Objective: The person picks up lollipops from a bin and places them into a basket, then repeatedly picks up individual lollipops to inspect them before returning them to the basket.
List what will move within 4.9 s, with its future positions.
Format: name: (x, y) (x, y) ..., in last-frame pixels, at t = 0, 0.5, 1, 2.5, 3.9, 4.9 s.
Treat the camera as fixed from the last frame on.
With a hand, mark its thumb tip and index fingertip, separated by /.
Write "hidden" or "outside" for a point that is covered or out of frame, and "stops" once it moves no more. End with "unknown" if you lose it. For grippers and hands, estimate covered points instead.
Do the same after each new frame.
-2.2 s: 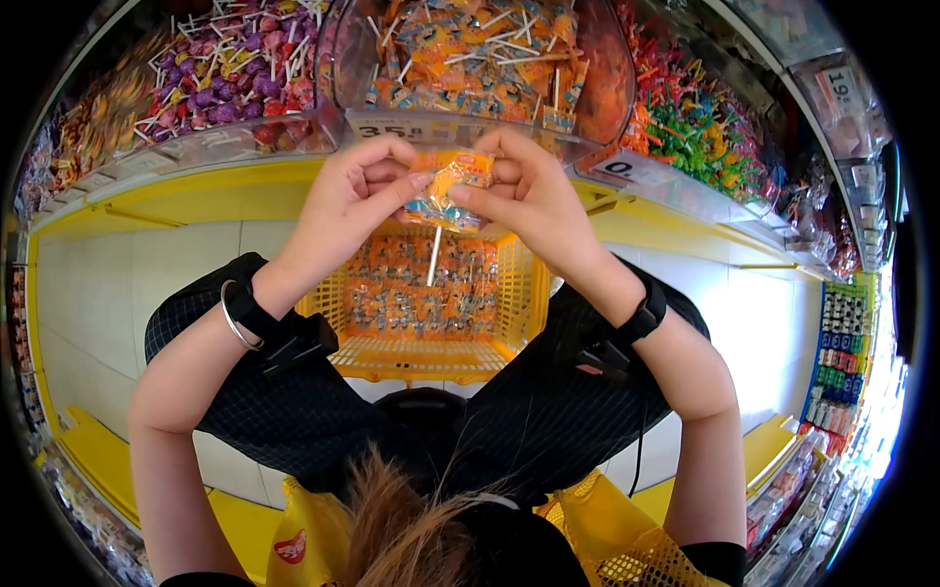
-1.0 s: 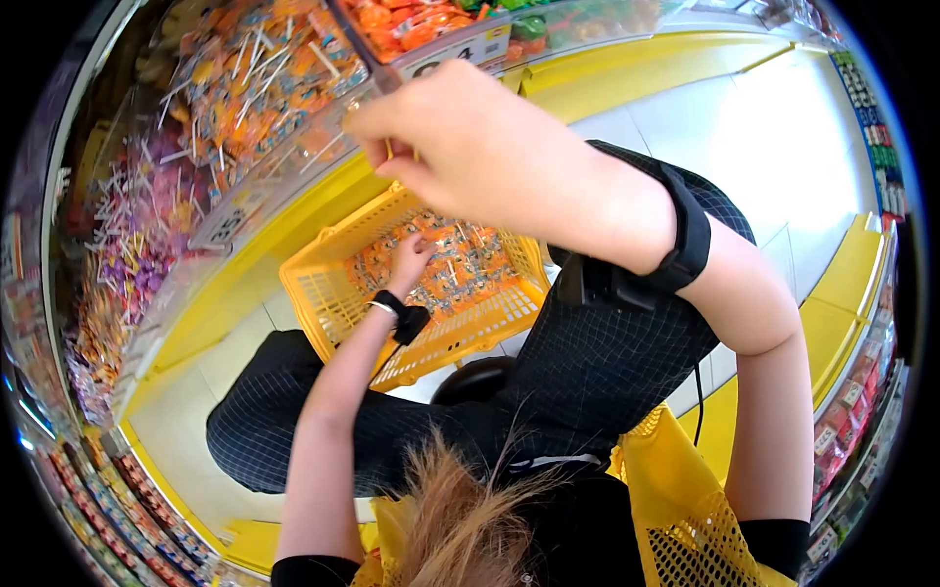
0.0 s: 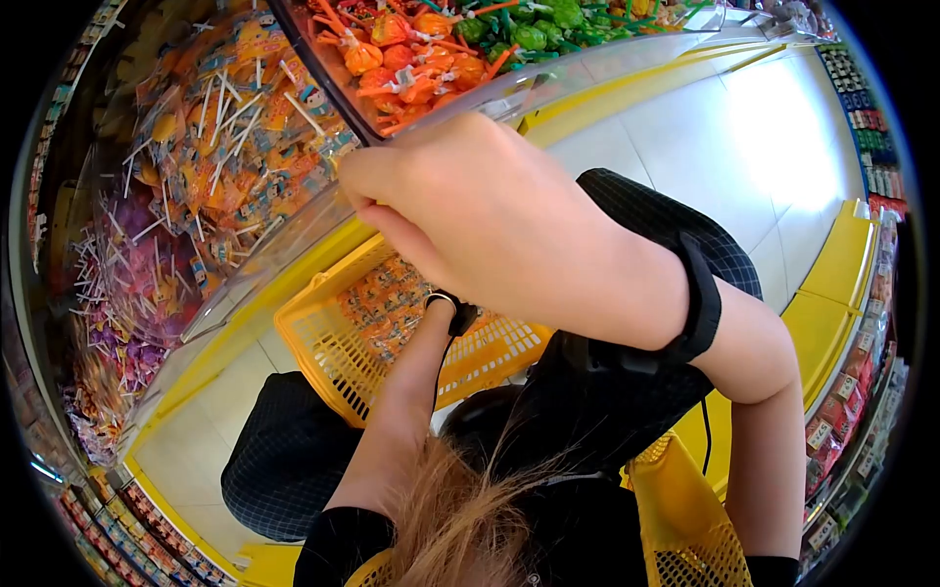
orange-wrapped lollipop: hidden hidden hidden (266, 371) (232, 380) (262, 372)
left hand: (462, 243)/(460, 242) (465, 284)/(462, 287) (327, 421)/(323, 405) (260, 393)/(293, 416) (228, 396)/(265, 406) (237, 386)/(249, 364)
right hand: (408, 208)/(392, 191) (250, 204)/(242, 201) (286, 194)/(280, 165) (227, 346)/(229, 321) (187, 344)/(218, 349) (246, 391)/(227, 361)

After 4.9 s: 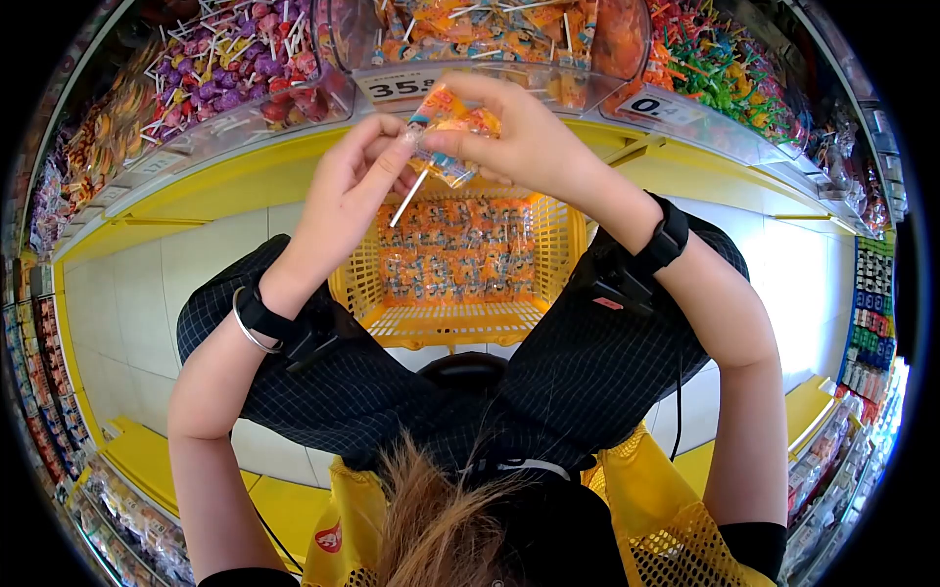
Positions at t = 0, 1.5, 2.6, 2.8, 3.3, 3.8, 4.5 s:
orange-wrapped lollipop: (445, 139) (392, 256) (389, 219) hidden hidden hidden hidden
left hand: (402, 135)/(413, 135) (398, 261)/(394, 239) (383, 241)/(387, 215) (393, 254)/(390, 229) (392, 242)/(387, 226) (392, 223)/(389, 213) (387, 184)/(393, 177)
right hand: (425, 138)/(420, 107) (450, 182)/(432, 196) (531, 160)/(513, 171) (527, 166)/(512, 167) (532, 130)/(513, 133) (523, 24)/(511, 6) (482, 42)/(492, 50)

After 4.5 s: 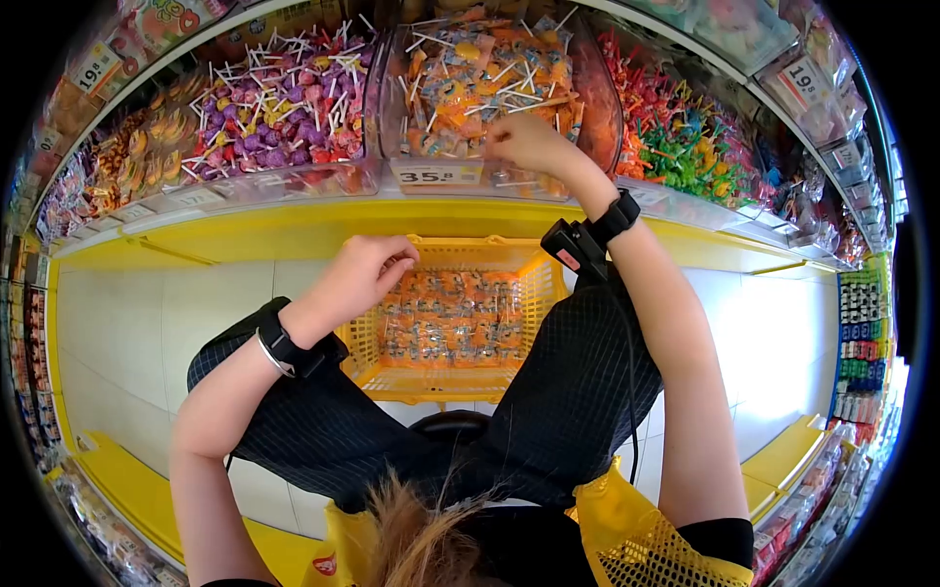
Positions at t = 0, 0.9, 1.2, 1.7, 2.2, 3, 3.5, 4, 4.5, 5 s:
orange-wrapped lollipop: hidden (476, 235) (469, 239) (470, 268) (464, 261) (458, 273) (450, 280) (448, 291) (446, 294) (447, 279)
left hand: (409, 255)/(413, 250) (423, 235)/(438, 213) (431, 240)/(431, 233) (444, 252)/(445, 250) (448, 261)/(447, 227) (441, 272)/(440, 242) (434, 272)/(438, 255) (432, 269)/(432, 266) (431, 267)/(430, 264) (434, 275)/(433, 263)
right hand: (489, 140)/(497, 146) (533, 198)/(529, 230) (495, 256)/(498, 298) (483, 265)/(474, 267) (477, 267)/(476, 260) (467, 256)/(468, 235) (458, 263)/(470, 265) (453, 273)/(472, 267) (454, 270)/(470, 275) (465, 262)/(467, 250)

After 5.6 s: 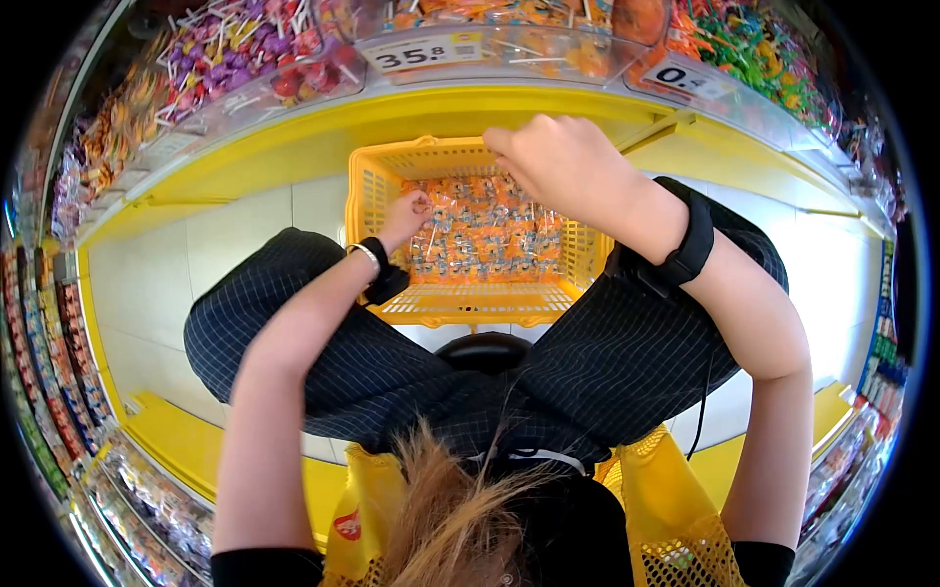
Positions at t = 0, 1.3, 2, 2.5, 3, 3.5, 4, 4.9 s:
orange-wrapped lollipop: hidden hidden hidden hidden (424, 13) outside (389, 58) (423, 112)
left hand: (432, 214)/(429, 204) (452, 215)/(445, 211) (513, 180)/(507, 176) (529, 213)/(523, 200) (454, 92)/(453, 99) (380, 69)/(396, 50) (374, 58)/(383, 22) (434, 117)/(399, 89)
right hand: (512, 155)/(512, 144) (557, 140)/(545, 128) (511, 10)/outside (479, 36)/(468, 20) outside outside (461, 62)/(457, 83) (412, 82)/(413, 75)

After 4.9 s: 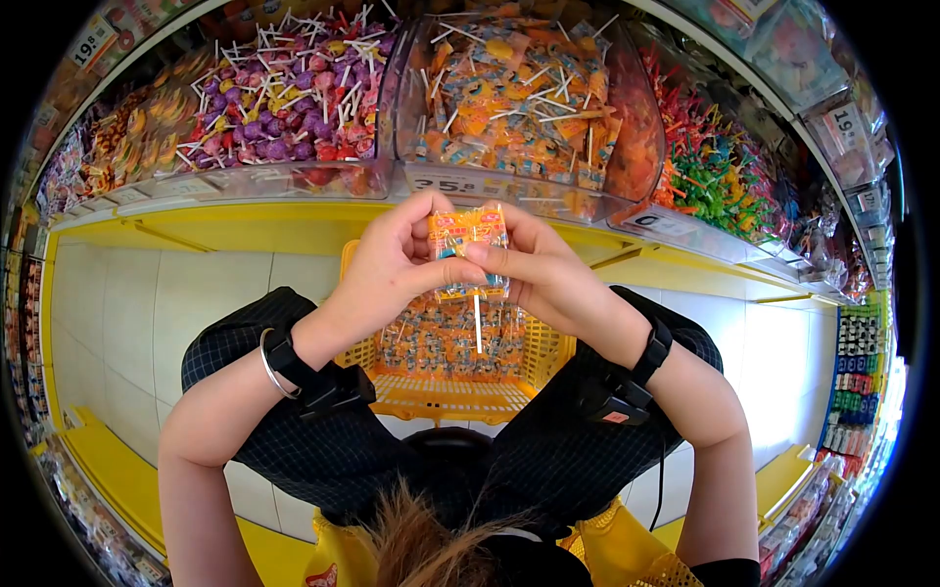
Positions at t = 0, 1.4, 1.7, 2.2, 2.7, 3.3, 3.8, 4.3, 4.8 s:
orange-wrapped lollipop: (472, 258) (467, 244) (450, 242) (463, 231) (476, 237) (479, 267) (472, 280) (468, 294) (467, 270)
left hand: (480, 265)/(452, 230) (452, 221)/(450, 210) (463, 236)/(462, 216) (457, 236)/(452, 213) (447, 240)/(439, 238) (466, 244)/(468, 241) (468, 250)/(465, 247) (463, 256)/(453, 268) (471, 265)/(459, 245)
right hand: (472, 235)/(466, 222) (486, 228)/(484, 224) (490, 224)/(502, 223) (499, 222)/(488, 196) (494, 213)/(499, 186) (480, 249)/(492, 242) (480, 260)/(494, 254) (477, 269)/(484, 262) (488, 265)/(498, 248)

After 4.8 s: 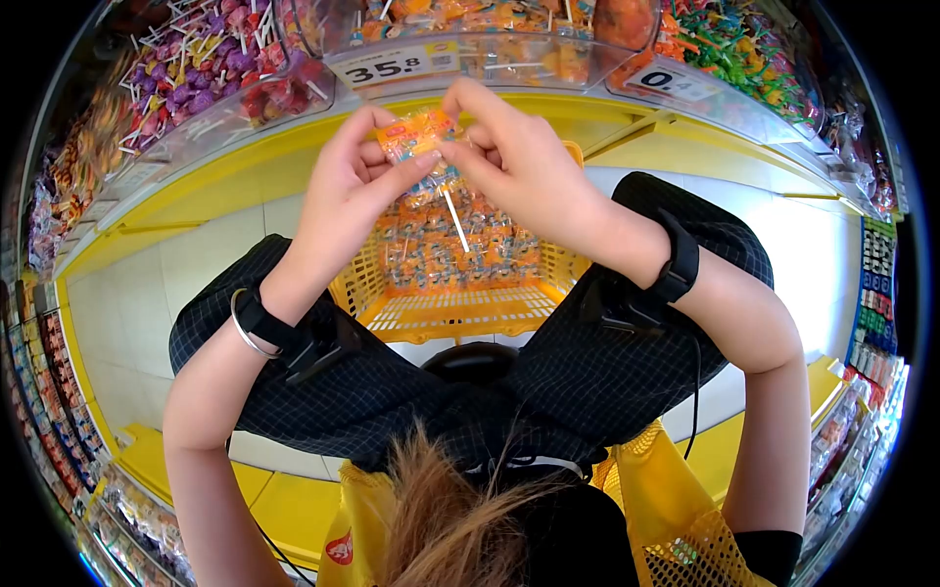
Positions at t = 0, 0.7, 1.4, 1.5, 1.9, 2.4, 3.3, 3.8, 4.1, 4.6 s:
orange-wrapped lollipop: (426, 158) (427, 184) hidden hidden hidden hidden hidden hidden hidden hidden
orange-wrapped lollipop: hidden hidden hidden hidden hidden hidden hidden hidden (407, 21) outside
left hand: (430, 152)/(413, 131) (429, 189)/(419, 172) (429, 221)/(430, 209) (431, 222)/(431, 213) (425, 218)/(425, 211) (439, 226)/(438, 224) (465, 225)/(479, 207) (437, 230)/(442, 201) (438, 165)/(444, 154) (356, 78)/(348, 38)
right hand: (451, 147)/(461, 123) (463, 215)/(434, 192) (515, 190)/(494, 167) (525, 182)/(507, 164) (546, 174)/(528, 155) (537, 174)/(536, 153) outside (448, 31)/(450, 32) outside outside

